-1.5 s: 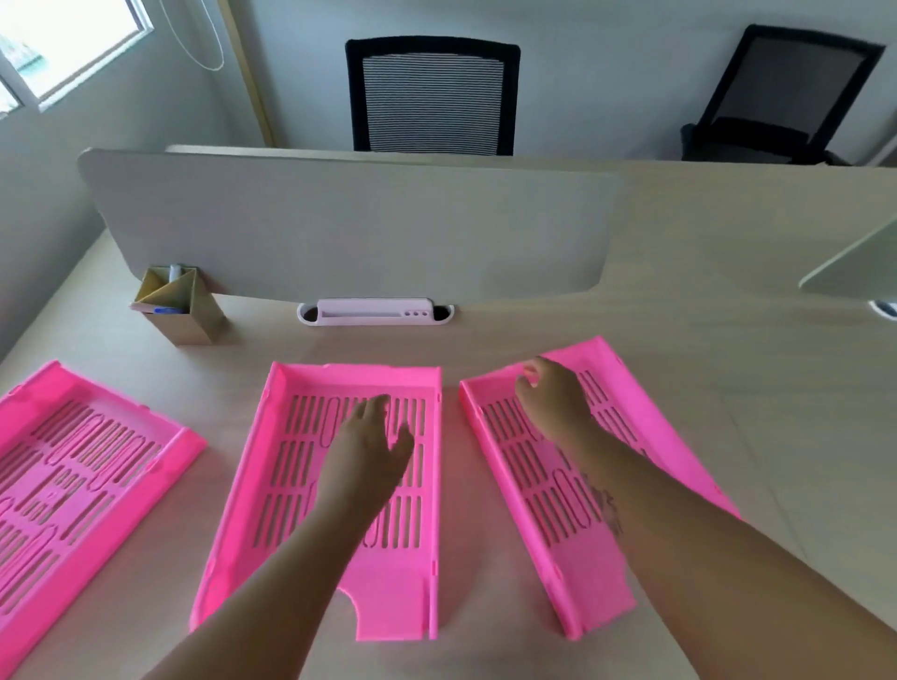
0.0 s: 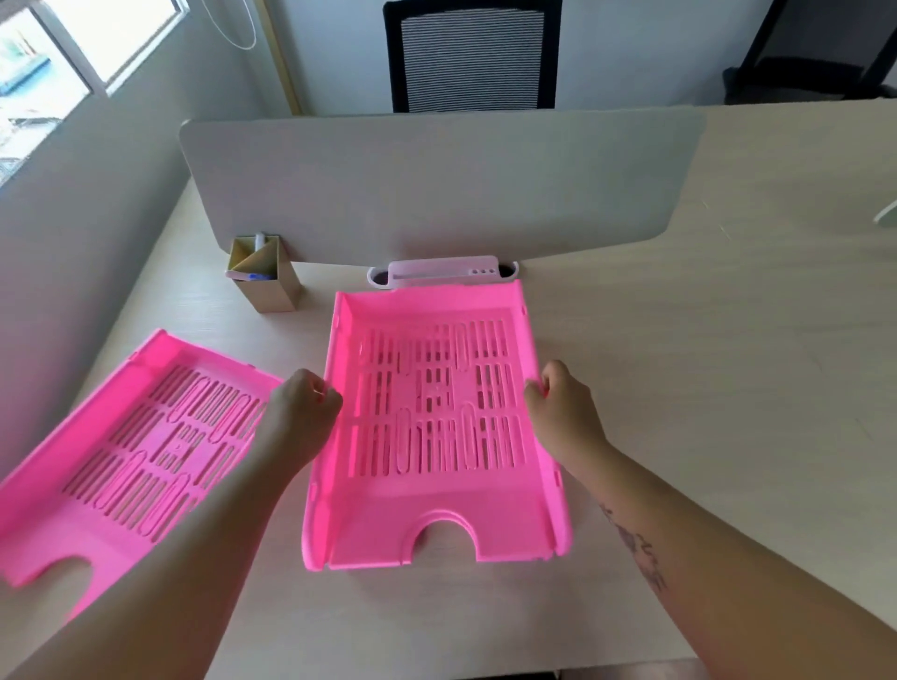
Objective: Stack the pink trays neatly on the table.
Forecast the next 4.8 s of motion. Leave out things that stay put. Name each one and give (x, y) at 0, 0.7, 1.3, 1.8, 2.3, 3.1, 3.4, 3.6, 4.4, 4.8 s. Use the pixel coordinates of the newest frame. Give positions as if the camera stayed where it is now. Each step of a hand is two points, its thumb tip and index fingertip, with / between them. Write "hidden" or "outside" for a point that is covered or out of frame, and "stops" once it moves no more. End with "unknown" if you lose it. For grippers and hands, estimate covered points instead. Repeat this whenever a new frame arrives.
pink plastic letter tray: (437, 414) (448, 427) (438, 423) (442, 415) (453, 389) stops
pink plastic letter tray: (157, 460) (157, 460) (157, 460) (157, 460) (157, 460) (184, 459) (204, 458) (204, 464) (431, 342) (452, 367)
left hand: (328, 393)/(323, 408) (362, 416)/(356, 437) (336, 414)/(342, 420) (350, 399)/(362, 425) (365, 386)/(383, 412) (25, 471)/(10, 461) (28, 493)/(15, 486) (6, 492)/outside (304, 351)/(299, 381) (341, 378)/(339, 408)
right hand: (537, 379)/(541, 397) (538, 390)/(544, 404) (534, 390)/(538, 405) (537, 384)/(539, 397) (543, 360)/(540, 370) (224, 421)/(250, 389) (235, 453)/(269, 440) (245, 431)/(255, 432) (531, 299)/(538, 294) (555, 320)/(558, 321)

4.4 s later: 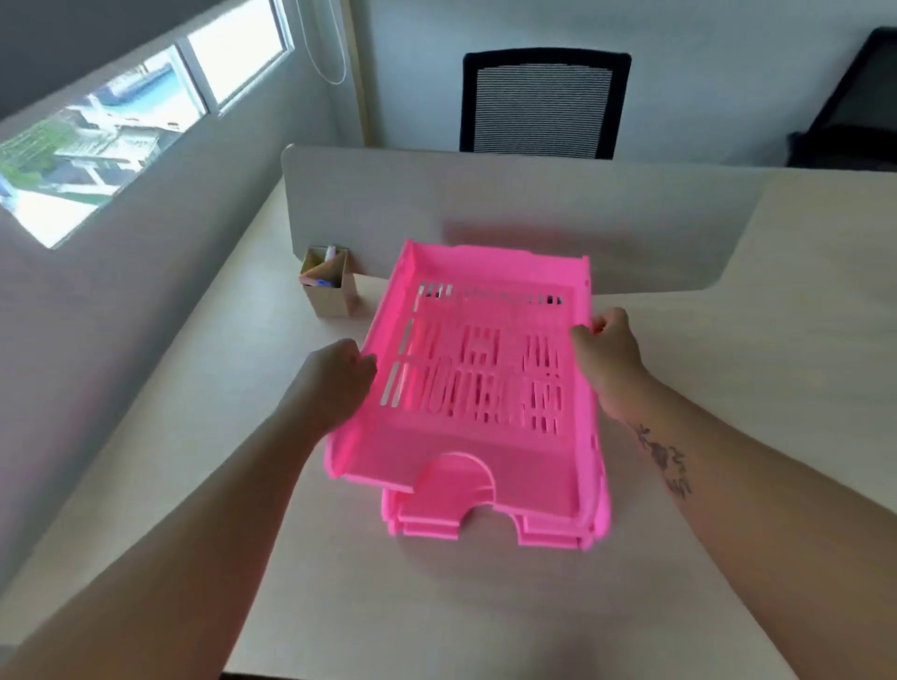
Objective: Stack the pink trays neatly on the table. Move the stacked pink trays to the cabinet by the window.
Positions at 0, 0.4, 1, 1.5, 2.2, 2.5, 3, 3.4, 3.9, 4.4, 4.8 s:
pink plastic letter tray: (491, 435) (491, 435) (491, 435) (491, 435) (491, 435) (501, 438) (489, 430) (447, 399) outside hidden hidden
pink plastic letter tray: (491, 404) (491, 404) (491, 404) (491, 404) (491, 404) (501, 408) (491, 395) (441, 362) outside hidden hidden
pink plastic letter tray: (476, 362) (503, 387) (507, 387) (506, 377) (511, 378) (508, 378) (495, 357) (448, 338) outside hidden hidden
left hand: (368, 353)/(360, 379) (396, 382)/(390, 409) (406, 387)/(401, 419) (412, 377)/(404, 406) (425, 453)/(420, 434) (426, 474)/(433, 464) (396, 420)/(416, 426) (336, 438)/(353, 431) outside unknown
right hand: (581, 332)/(588, 327) (602, 355)/(604, 356) (597, 342)/(597, 343) (593, 330)/(592, 318) (603, 404)/(592, 390) (592, 469)/(593, 453) (580, 434)/(570, 430) (565, 389)/(538, 387) outside unknown

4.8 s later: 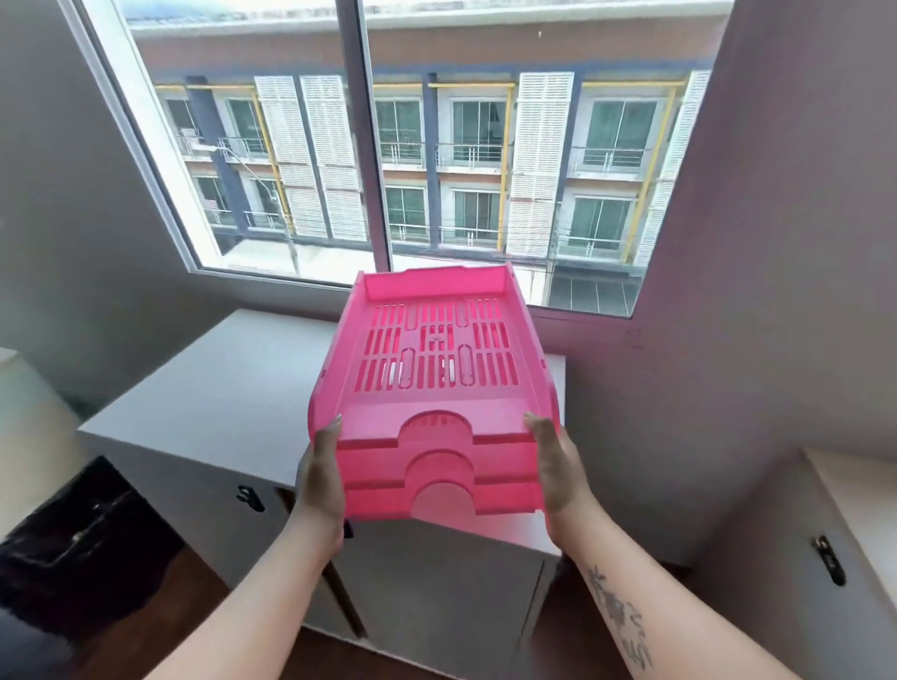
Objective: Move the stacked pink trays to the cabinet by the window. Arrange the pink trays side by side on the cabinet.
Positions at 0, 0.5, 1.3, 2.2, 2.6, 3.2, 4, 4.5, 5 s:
pink plastic letter tray: (439, 428) (397, 408) (414, 411) (414, 411) (414, 411) (414, 411) (414, 411) (414, 411) (352, 391)
pink plastic letter tray: (437, 393) (396, 377) (407, 375) (407, 375) (407, 375) (407, 375) (361, 352) (504, 384) (505, 426)
pink plastic letter tray: (436, 353) (391, 340) (289, 319) (232, 354) stops
left hand: (337, 414)/(360, 410) (300, 383)/(324, 389) (167, 325)/(186, 326) (143, 356)/(150, 360) (141, 350)/(144, 354) (312, 347)/(313, 357) (279, 339)/(276, 347) (427, 348)/(414, 362) (377, 422)/(374, 404)
right hand: (530, 403)/(513, 400) (442, 383)/(446, 372) (339, 338)/(338, 320) (246, 368)/(271, 353) (257, 355)/(281, 349) (441, 361)/(465, 356) (423, 362)/(417, 365) (584, 411)/(572, 416) (577, 442)/(574, 448)

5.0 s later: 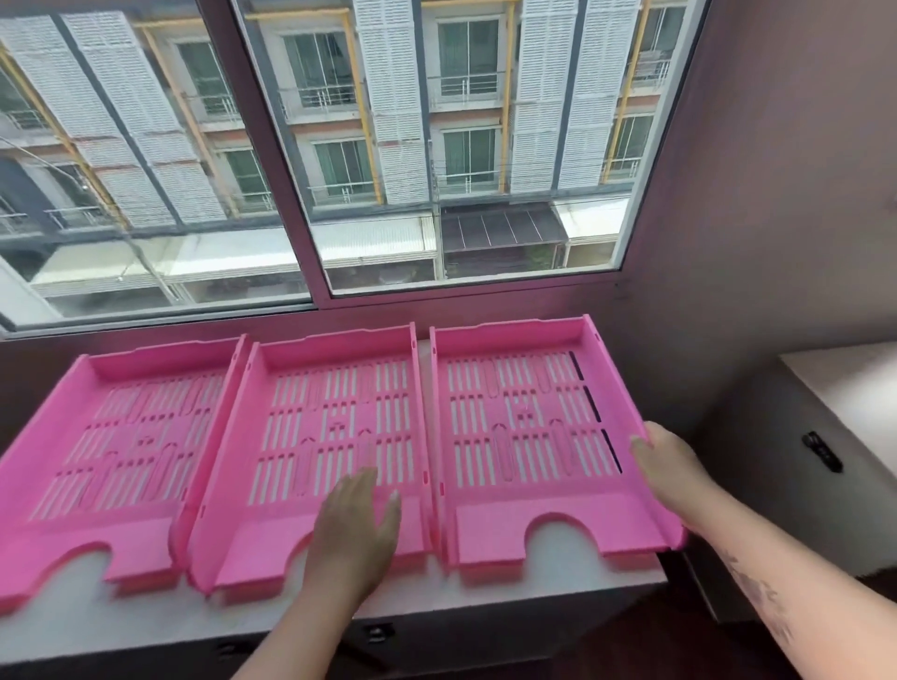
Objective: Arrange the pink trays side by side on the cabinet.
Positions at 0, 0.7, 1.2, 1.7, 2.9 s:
pink plastic letter tray: (329, 449) (332, 441) (328, 424) (325, 423) (345, 422)
pink plastic letter tray: (530, 432) (521, 423) (506, 405) (505, 403) (470, 403)
left hand: (394, 493)/(373, 463) (391, 513)/(383, 472) (385, 489)/(377, 450) (371, 483)/(353, 443) (227, 433)/(218, 415)
right hand: (637, 438)/(627, 441) (498, 532)/(504, 454) (484, 502)/(491, 434) (470, 470)/(488, 418) (402, 441)/(429, 396)

